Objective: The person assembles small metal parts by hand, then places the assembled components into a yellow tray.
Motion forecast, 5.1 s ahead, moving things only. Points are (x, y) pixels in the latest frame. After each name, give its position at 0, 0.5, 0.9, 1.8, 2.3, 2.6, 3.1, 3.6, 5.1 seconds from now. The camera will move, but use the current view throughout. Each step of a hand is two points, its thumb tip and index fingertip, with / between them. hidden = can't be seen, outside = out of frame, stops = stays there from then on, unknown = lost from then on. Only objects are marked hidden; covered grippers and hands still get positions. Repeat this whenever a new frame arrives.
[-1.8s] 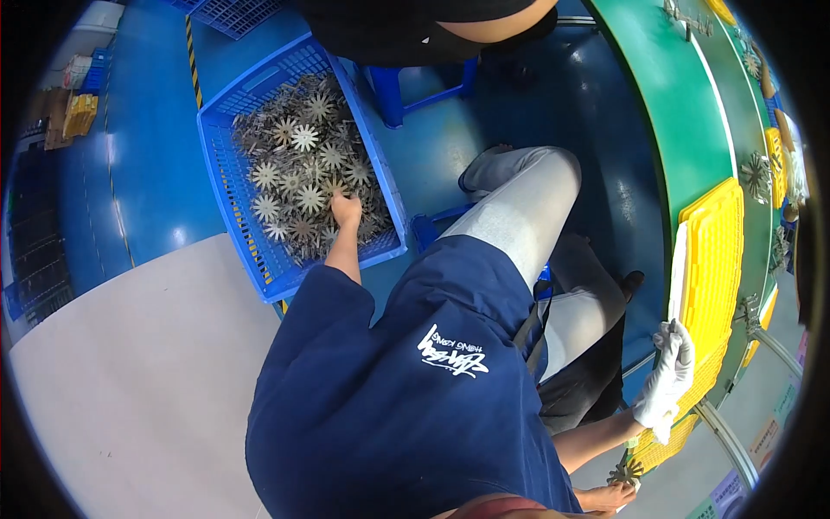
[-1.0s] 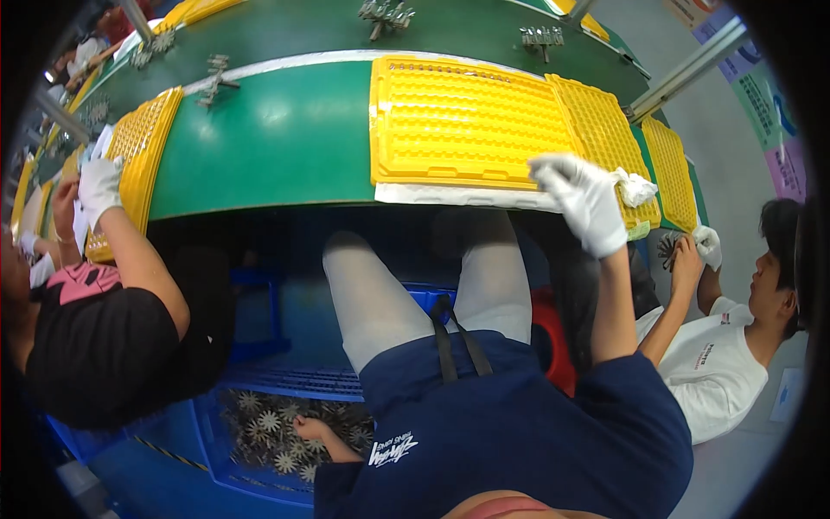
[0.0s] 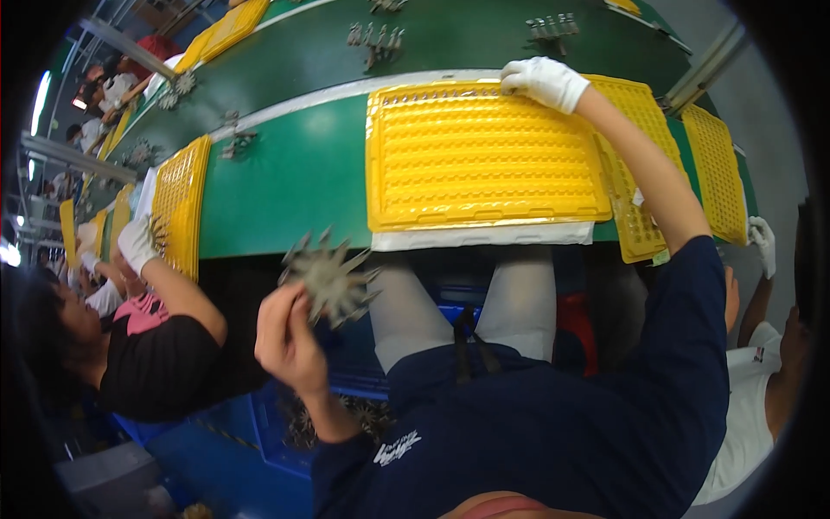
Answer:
star-shaped metal clip fixture: (329, 280) (449, 238) (477, 247) (472, 240) (402, 244) (390, 253) (402, 244) (425, 252) (367, 246)
small shiny metal part: (504, 88) (478, 225) (488, 240) (478, 233) hidden hidden hidden hidden hidden
small shiny metal part: hidden (509, 92) (509, 92) (509, 92) (509, 92) (497, 91) (464, 145) (459, 231) hidden
left hand: (301, 297)/(299, 286) (448, 241)/(443, 226) (471, 252)/(469, 241) (467, 245)/(470, 237) (408, 274)/(378, 244) (380, 265)/(375, 251) (395, 243)/(393, 230) (420, 253)/(419, 243) (358, 259)/(358, 242)
right hand: (520, 88)/(508, 89) (497, 220)/(489, 213) (503, 239)/(497, 228) (494, 236)/(488, 221) (511, 91)/(501, 88) (508, 91)/(489, 92) (474, 131)/(471, 127) (464, 233)/(453, 217) (499, 89)/(489, 87)

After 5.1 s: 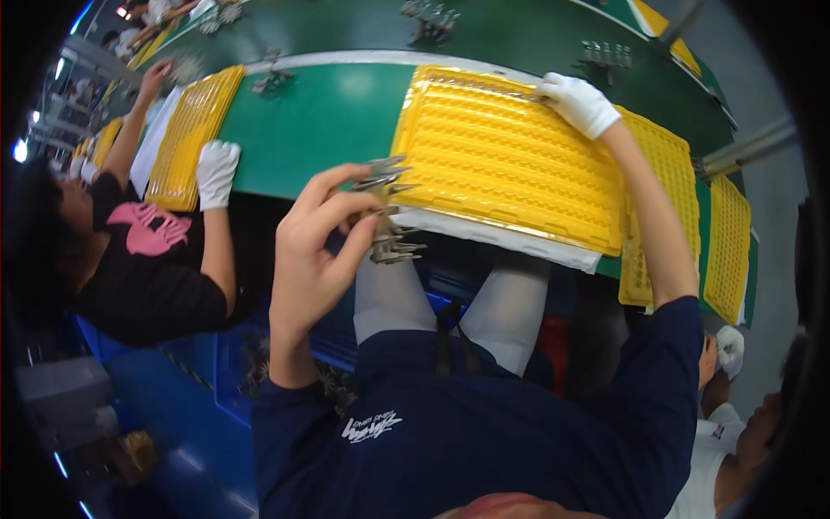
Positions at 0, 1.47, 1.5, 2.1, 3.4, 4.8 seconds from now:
star-shaped metal clip fixture: (383, 214) (432, 226) (429, 224) (407, 202) (432, 210) (379, 206)
small shiny metal part: (536, 97) (450, 192) (449, 191) (424, 167) hidden hidden
small shiny metal part: hidden (537, 98) (536, 98) (520, 96) (450, 193) (384, 174)
left hand: (370, 224)/(375, 207) (414, 214)/(415, 200) (409, 212)/(410, 198) (407, 221)/(400, 200) (422, 203)/(427, 190) (358, 196)/(361, 185)
right hand: (546, 101)/(537, 96) (494, 157)/(491, 141) (511, 131)/(508, 117) (533, 100)/(519, 96) (464, 200)/(458, 187) (523, 95)/(508, 92)

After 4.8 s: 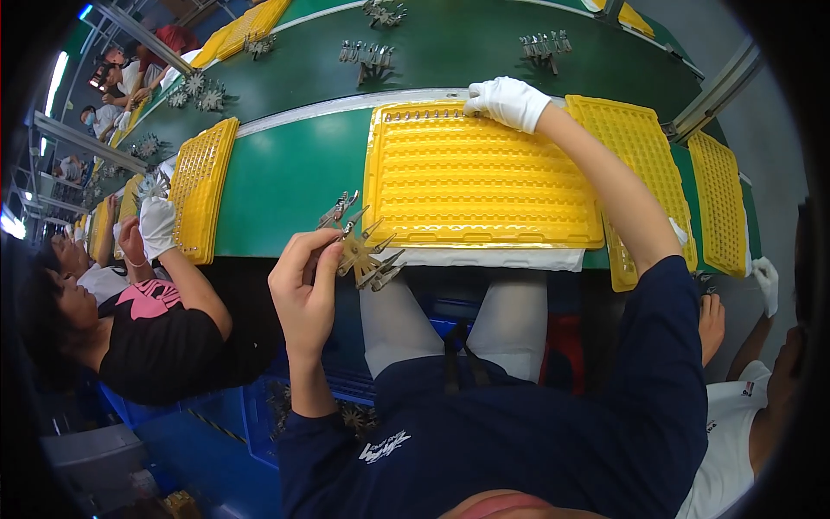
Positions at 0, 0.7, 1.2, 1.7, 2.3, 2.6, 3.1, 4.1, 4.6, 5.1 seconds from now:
star-shaped metal clip fixture: (357, 252) (390, 250) (404, 261) (354, 262) (321, 271) (316, 276) (301, 272) (312, 277) (306, 282) (333, 249)
small shiny metal part: (468, 113) (404, 238) (406, 247) (345, 236) (308, 244) (301, 251) (285, 253) (297, 257) (290, 262) hidden
small shiny metal part: hidden (458, 119) (458, 119) (458, 119) (454, 114) (451, 113) (452, 112) (452, 113) (452, 111) (321, 221)
left hand: (335, 246)/(336, 235) (382, 252)/(379, 237) (395, 257)/(393, 248) (340, 254)/(339, 244) (307, 263)/(306, 253) (303, 270)/(302, 261) (290, 270)/(287, 262) (299, 274)/(299, 266) (293, 278)/(293, 272) (348, 274)/(315, 233)
right hand: (482, 110)/(467, 110) (419, 235)/(406, 228) (419, 251)/(413, 237) (486, 116)/(480, 107) (475, 113)/(471, 110) (480, 115)/(477, 111) (486, 115)/(486, 114) (488, 114)/(479, 112) (474, 113)/(478, 109) (433, 190)/(429, 183)

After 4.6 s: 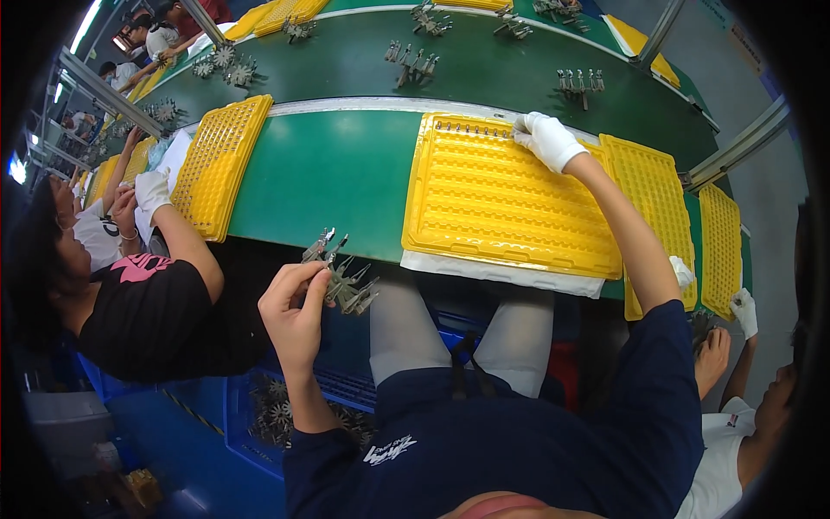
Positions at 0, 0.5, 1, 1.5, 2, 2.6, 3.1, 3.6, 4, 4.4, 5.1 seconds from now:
star-shaped metal clip fixture: (337, 279) (387, 248) (434, 266) (434, 264) (436, 269) (374, 285) (320, 277) (330, 278) (365, 285) (375, 291) (339, 277)
small shiny metal part: (514, 134) (480, 218) (460, 269) (449, 272) (426, 278) hidden hidden hidden hidden hidden hidden
small shiny metal part: hidden (501, 141) (501, 141) (501, 141) (501, 141) (502, 132) (503, 128) (444, 171) (371, 260) (387, 281) hidden
left hand: (324, 273)/(325, 266) (396, 276)/(374, 229) (419, 268)/(426, 251) (430, 268)/(433, 253) (430, 273)/(431, 257) (354, 275)/(356, 265) (332, 283)/(292, 257) (317, 275)/(313, 263) (353, 276)/(350, 266) (374, 289)/(370, 276) (343, 292)/(306, 264)
right hand: (514, 136)/(517, 133) (495, 205)/(487, 198) (472, 255)/(466, 242) (474, 259)/(468, 245) (466, 265)/(454, 249) (509, 150)/(500, 141) (515, 134)/(506, 133) (447, 174)/(442, 166) (384, 263)/(375, 253) (396, 272)/(383, 266) (515, 136)/(506, 130)

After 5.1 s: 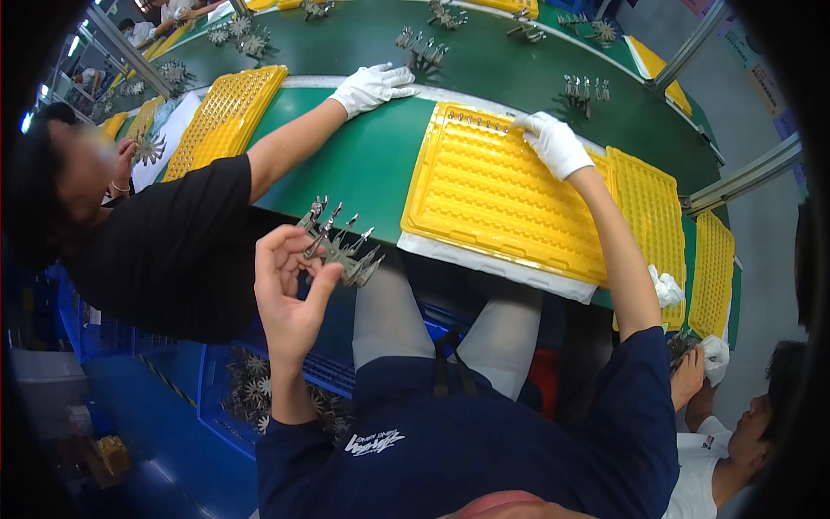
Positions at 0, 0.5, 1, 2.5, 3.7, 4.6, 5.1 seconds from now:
star-shaped metal clip fixture: (336, 249) (347, 263) (381, 242) (347, 238) (370, 253) (372, 252) (388, 258)
small shiny metal part: (504, 130) (495, 128) (403, 222) hidden hidden hidden hidden
small shiny metal part: hidden hidden (491, 128) (490, 126) (378, 233) (384, 236) (378, 240)
left hand: (338, 265)/(304, 232) (340, 271)/(328, 258) (369, 242)/(366, 232) (346, 250)/(337, 234) (361, 247)/(360, 237) (358, 249)/(360, 237) (375, 253)/(373, 243)
right hand: (524, 137)/(515, 129) (503, 132)/(496, 131) (420, 231)/(415, 215) (499, 128)/(488, 126) (405, 232)/(391, 217) (406, 233)/(397, 217) (400, 245)/(392, 231)

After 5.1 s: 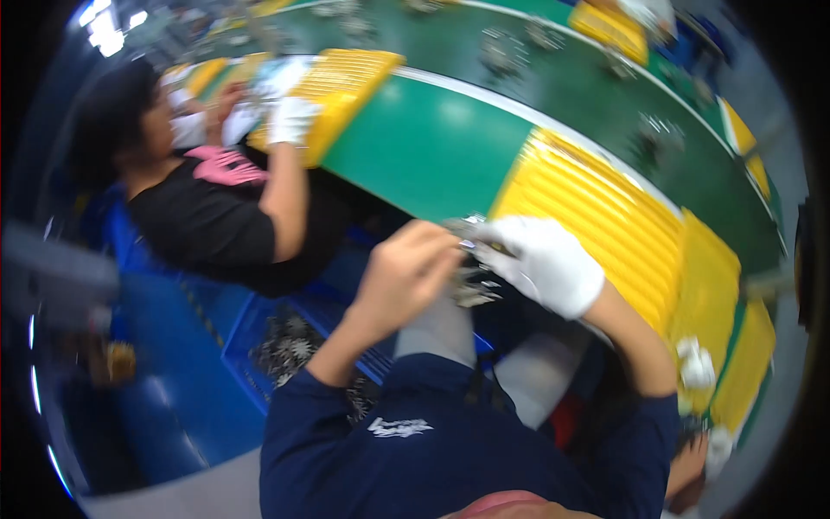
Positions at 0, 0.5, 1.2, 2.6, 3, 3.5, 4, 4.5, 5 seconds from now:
star-shaped metal clip fixture: (464, 263) (380, 237) (388, 226) (408, 237) (409, 235) (421, 241) (455, 253) (430, 263) (411, 252)
small shiny metal part: hidden (583, 163) (565, 155) hidden hidden hidden hidden hidden hidden
small shiny metal part: hidden hidden hidden hidden (571, 160) (533, 166) (467, 246) hidden hidden
left hand: (454, 255)/(455, 246) (368, 239)/(362, 224) (383, 231)/(381, 222) (401, 232)/(404, 222) (403, 249)/(400, 229) (406, 228)/(409, 222) (449, 248)/(450, 240) (421, 245)/(427, 239) (390, 234)/(394, 229)
right hand: (480, 254)/(475, 240) (595, 171)/(587, 165) (567, 162)/(566, 157) (584, 160)/(579, 155) (577, 167)/(568, 163) (535, 178)/(537, 173) (481, 251)/(480, 237) (439, 254)/(445, 247) (525, 275)/(535, 257)

